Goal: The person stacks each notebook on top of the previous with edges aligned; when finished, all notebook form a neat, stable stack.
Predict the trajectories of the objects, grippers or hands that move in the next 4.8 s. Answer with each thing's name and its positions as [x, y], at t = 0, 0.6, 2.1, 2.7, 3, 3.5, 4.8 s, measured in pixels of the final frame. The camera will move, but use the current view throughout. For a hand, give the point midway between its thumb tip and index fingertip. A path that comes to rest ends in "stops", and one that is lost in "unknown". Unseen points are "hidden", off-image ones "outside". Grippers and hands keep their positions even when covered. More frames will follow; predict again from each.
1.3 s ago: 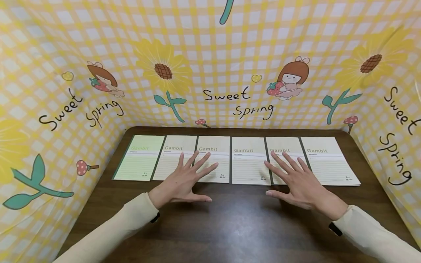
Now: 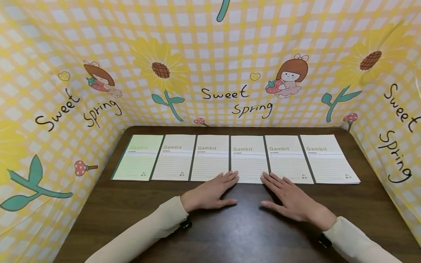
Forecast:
cream Gambit notebook: [249, 159] [249, 162] [250, 168] [251, 168] [251, 168] [246, 164] [212, 156]
left hand: [231, 188] [231, 196] [218, 182] [223, 182] [223, 182] [219, 179] [186, 172]
right hand: [254, 188] [254, 195] [269, 186] [265, 185] [264, 185] [259, 182] [222, 175]

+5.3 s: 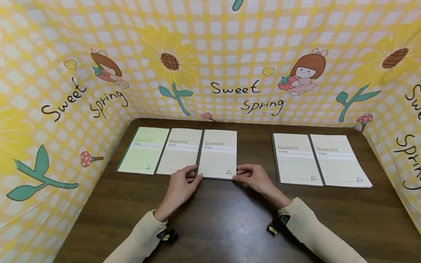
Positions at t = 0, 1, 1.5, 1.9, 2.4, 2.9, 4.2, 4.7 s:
cream Gambit notebook: [180, 150] [180, 150] [180, 150] [180, 150] [180, 150] [180, 151] [175, 167] [174, 169]
left hand: [194, 169] [194, 170] [193, 170] [188, 170] [173, 171] [170, 173] [166, 192] [166, 194]
right hand: [227, 173] [227, 170] [227, 170] [227, 164] [195, 173] [177, 184] [174, 204] [173, 207]

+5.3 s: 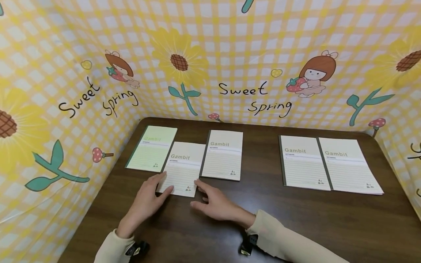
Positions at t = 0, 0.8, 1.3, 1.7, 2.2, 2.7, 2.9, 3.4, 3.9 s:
cream Gambit notebook: [182, 168] [181, 168] [177, 172] [175, 171] [180, 162] [202, 157] [211, 155] [223, 152] [225, 152]
left hand: [163, 178] [154, 173] [149, 176] [146, 176] [152, 171] [175, 166] [183, 163] [196, 159] [198, 159]
right hand: [186, 190] [193, 186] [186, 191] [185, 189] [192, 181] [212, 175] [220, 173] [231, 169] [233, 169]

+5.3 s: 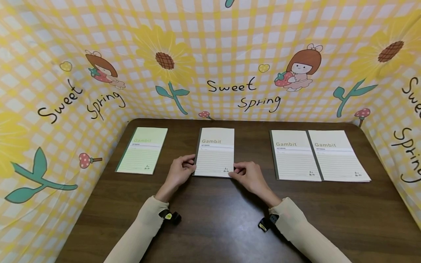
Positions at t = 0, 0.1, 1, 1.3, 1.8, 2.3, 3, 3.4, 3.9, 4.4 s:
green Gambit notebook: [142, 150] [142, 150] [142, 150] [142, 150] [142, 150] [143, 149] [145, 156] [152, 166] [158, 175] [159, 177]
left hand: [189, 161] [189, 161] [180, 161] [163, 162] [132, 170] [131, 173] [139, 186] [148, 199] [162, 212] [162, 211]
right hand: [223, 169] [223, 169] [217, 160] [195, 165] [161, 180] [145, 183] [152, 190] [162, 203] [175, 210] [178, 209]

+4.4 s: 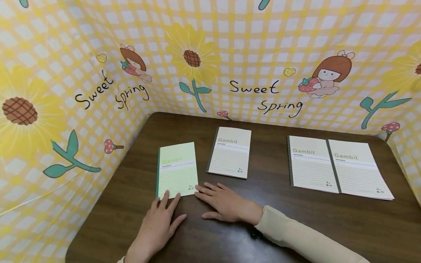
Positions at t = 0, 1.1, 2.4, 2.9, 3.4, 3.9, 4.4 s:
green Gambit notebook: [177, 169] [178, 172] [185, 166] [211, 154] [229, 149] stops
left hand: [177, 202] [148, 181] [158, 178] [183, 163] [201, 156] [205, 155] [205, 155]
right hand: [191, 202] [194, 182] [199, 178] [222, 169] [237, 165] stops

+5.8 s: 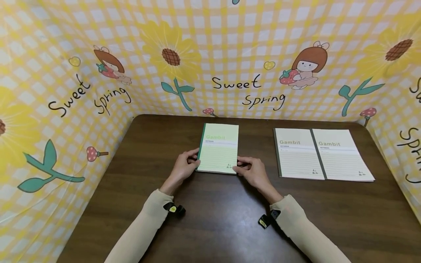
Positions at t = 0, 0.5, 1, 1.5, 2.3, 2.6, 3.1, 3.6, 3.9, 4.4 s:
cream Gambit notebook: [298, 153] [298, 153] [298, 153] [298, 153] [298, 153] [298, 153] [298, 152] [292, 157] [285, 161] [279, 166]
left hand: [193, 154] [193, 155] [194, 154] [209, 151] [264, 172] [279, 180] unknown
right hand: [227, 162] [228, 162] [230, 161] [249, 165] [297, 174] [303, 177] [301, 180] [293, 187] [286, 193] [279, 201]

